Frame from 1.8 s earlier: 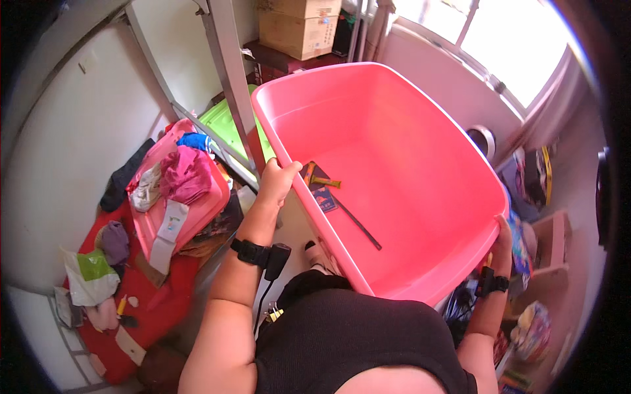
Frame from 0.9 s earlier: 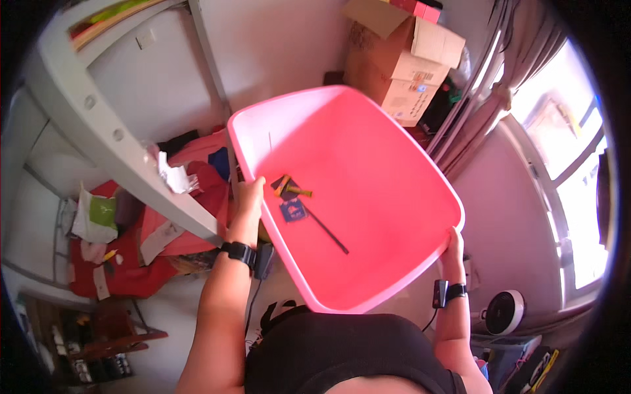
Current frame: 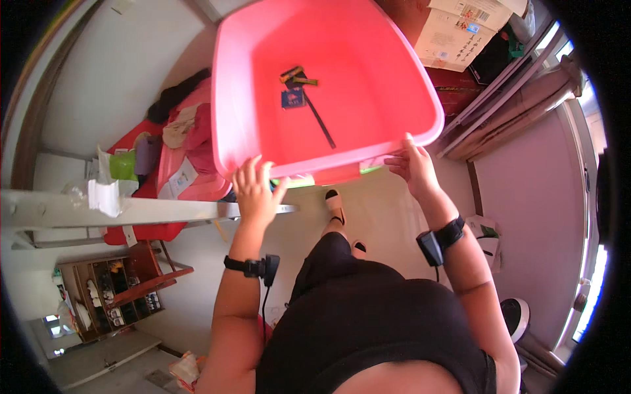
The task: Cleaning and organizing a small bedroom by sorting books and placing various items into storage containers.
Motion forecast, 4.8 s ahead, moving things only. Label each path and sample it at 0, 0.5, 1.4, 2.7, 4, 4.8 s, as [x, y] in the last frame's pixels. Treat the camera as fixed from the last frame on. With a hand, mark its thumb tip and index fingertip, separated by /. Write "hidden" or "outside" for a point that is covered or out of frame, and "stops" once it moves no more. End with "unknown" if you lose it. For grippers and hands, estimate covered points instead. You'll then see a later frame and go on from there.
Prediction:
pink plastic storage bin: [320, 89] [333, 98] [315, 74] [311, 75] [312, 78] [215, 86]
dark fly swatter: [313, 106] [313, 106] [313, 106] [313, 106] [318, 64] [146, 287]
bunch of blue and green packets: [295, 89] [295, 89] [290, 81] [293, 89] [318, 63] [404, 108]
left hand: [285, 176]/[269, 161] [280, 30]/[279, 34] [313, 85]/[302, 68] [307, 91]/[306, 83] [323, 69]/[320, 70] [291, 187]/[301, 143]
right hand: [409, 133]/[396, 142] [432, 93]/[441, 91] [443, 131]/[462, 116] [442, 129]/[464, 116] [425, 109]/[439, 93] [395, 113]/[393, 89]

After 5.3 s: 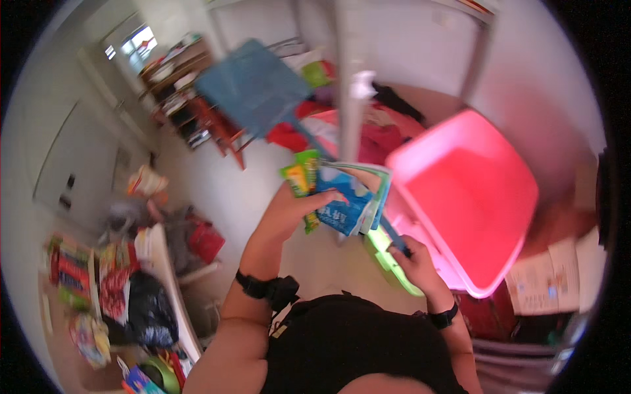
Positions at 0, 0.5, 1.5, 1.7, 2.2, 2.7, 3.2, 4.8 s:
dark fly swatter: [306, 133] [314, 210] [272, 113] [264, 106] [266, 84] [263, 94] stops
bunch of blue and green packets: [337, 195] [189, 250] [199, 145] [234, 130] [256, 112] [264, 79] stops
pink storage bin lid: [370, 133] [370, 133] [370, 133] [370, 133] [370, 133] [370, 133] [370, 133] [363, 118]
left hand: [329, 192]/[329, 174] [167, 241]/[173, 237] [189, 127]/[192, 131] [222, 113]/[226, 118] [247, 101]/[249, 104] [267, 75]/[265, 76] [302, 119]/[300, 123] [311, 128]/[309, 131]
right hand: [389, 252]/[392, 248] [342, 238]/[345, 244] [274, 118]/[275, 122] [270, 109]/[271, 112] [267, 91]/[274, 90] [288, 184]/[291, 194] [318, 175]/[323, 185] [377, 51]/[388, 62]

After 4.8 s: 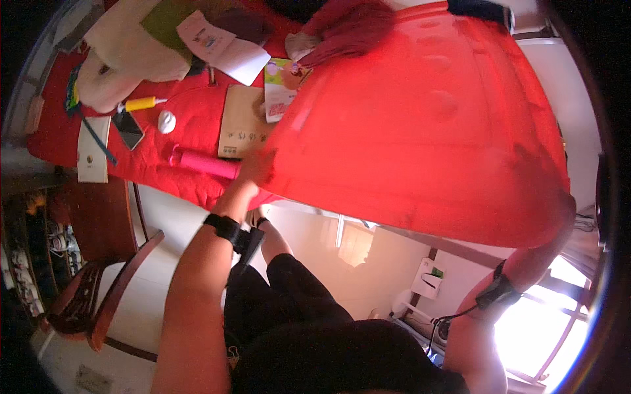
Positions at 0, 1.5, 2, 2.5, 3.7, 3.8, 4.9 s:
pink storage bin lid: [414, 133] outside [445, 363] [502, 325] [509, 180] [508, 178] [483, 173]
left hand: [285, 154]/[274, 154] outside [411, 343]/[428, 336] [437, 344]/[460, 329] [506, 224]/[498, 217] [505, 220]/[498, 214] [484, 206]/[463, 192]
right hand: [560, 196]/[549, 183] outside outside [484, 382]/[501, 372] [512, 248]/[520, 233] [511, 249]/[519, 235] [503, 222]/[499, 222]

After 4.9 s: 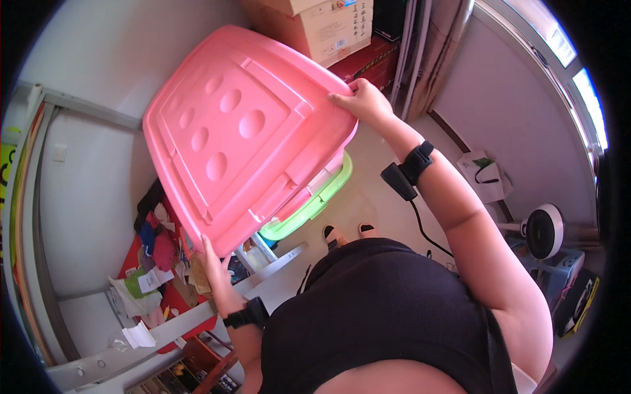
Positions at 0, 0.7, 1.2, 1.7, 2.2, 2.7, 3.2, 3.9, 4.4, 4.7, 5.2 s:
pink storage bin lid: [242, 133] [240, 126] [236, 108] [233, 122] [223, 94] stops
Harry Potter book: [226, 271] [226, 271] [226, 271] [226, 271] [226, 271] [226, 271] [249, 249] [195, 213] [190, 209] stops
woven palm-leaf fan: [206, 278] [206, 278] [206, 278] [206, 278] [206, 278] [206, 278] [206, 278] [206, 278] [219, 271] [190, 310] [171, 315]
left hand: [202, 234]/[205, 236] [213, 232]/[200, 236] [220, 213]/[212, 211] [220, 219]/[209, 228] [248, 362]/[254, 342] outside outside [224, 378]/[232, 372] [224, 391]/[233, 387] [210, 363]/[217, 359] [183, 328]/[188, 327]
right hand: [332, 96]/[351, 88] [334, 97]/[344, 83] [344, 89]/[352, 80] [307, 133]/[305, 96] [301, 289]/[297, 283] [291, 287]/[291, 280] [259, 243]/[272, 253] [215, 239]/[217, 242] [255, 297]/[257, 292] [225, 337]/[227, 333] [218, 319]/[222, 316]

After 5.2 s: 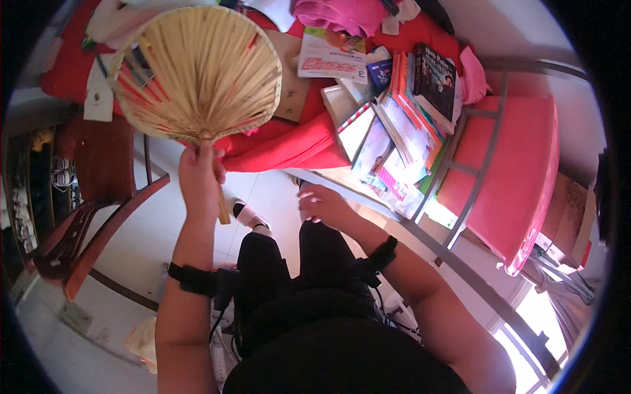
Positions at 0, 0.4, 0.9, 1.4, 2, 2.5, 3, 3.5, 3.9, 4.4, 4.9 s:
woven palm-leaf fan: [197, 75] [235, 48] [229, 49] stops
white and green workbook: [332, 54] [332, 54] [325, 50] [412, 120] [447, 74] stops
small orange flower with green stem: hidden hidden hidden hidden hidden [276, 165] [241, 345] [246, 393] [244, 393] [237, 386] [298, 371]
left hand: [206, 138]/[212, 144] [248, 85]/[239, 82] [313, 51]/[314, 58] [383, 125]/[383, 134] [270, 182]/[277, 181] [284, 200]/[280, 190] [246, 307]/[247, 300] [234, 378]/[233, 367] [244, 375]/[241, 365] [226, 371]/[223, 369] [300, 361]/[295, 361]
right hand: [302, 201]/[299, 195] [382, 170]/[380, 169] [374, 185]/[370, 184] [443, 129]/[439, 123] [340, 56]/[343, 49] [329, 148]/[317, 154] [270, 320]/[263, 319] [244, 347]/[239, 342] [216, 354]/[211, 351] [220, 383]/[209, 380] [185, 292]/[180, 281]

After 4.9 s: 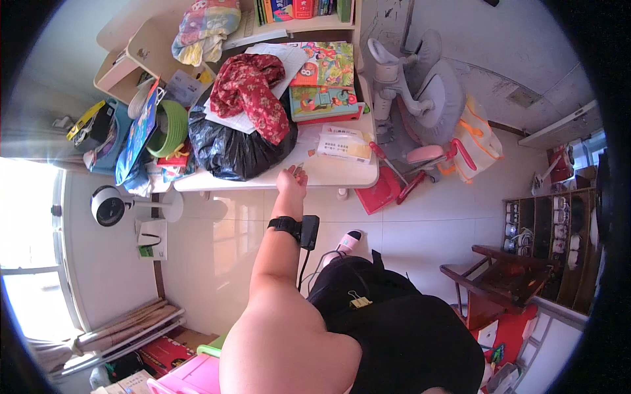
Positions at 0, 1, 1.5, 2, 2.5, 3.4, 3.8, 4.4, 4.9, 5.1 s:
small orange flower with green stem: [297, 172] [305, 152] [305, 152] [305, 152] [305, 152] hidden hidden hidden hidden hidden
colorful blue paper gift bag: [139, 133] [139, 133] [139, 133] [139, 133] [139, 133] [138, 71] [270, 335] [196, 353] outside outside
left hand: [288, 167]/[295, 165] [303, 216]/[300, 211] [293, 222]/[290, 221] [354, 204]/[353, 205] [167, 144]/[169, 146] [144, 154]/[153, 135] [184, 268]/[202, 282] [225, 308]/[237, 320] [213, 358]/[224, 363] [218, 364]/[228, 369]
right hand: [448, 314]/[449, 307] [428, 322]/[425, 325] [410, 336]/[405, 337] [395, 357]/[389, 354] [401, 317]/[398, 317] [346, 318]/[359, 311] [240, 365]/[280, 387] [163, 378]/[174, 382] [122, 377]/[129, 381] [123, 372]/[131, 375]

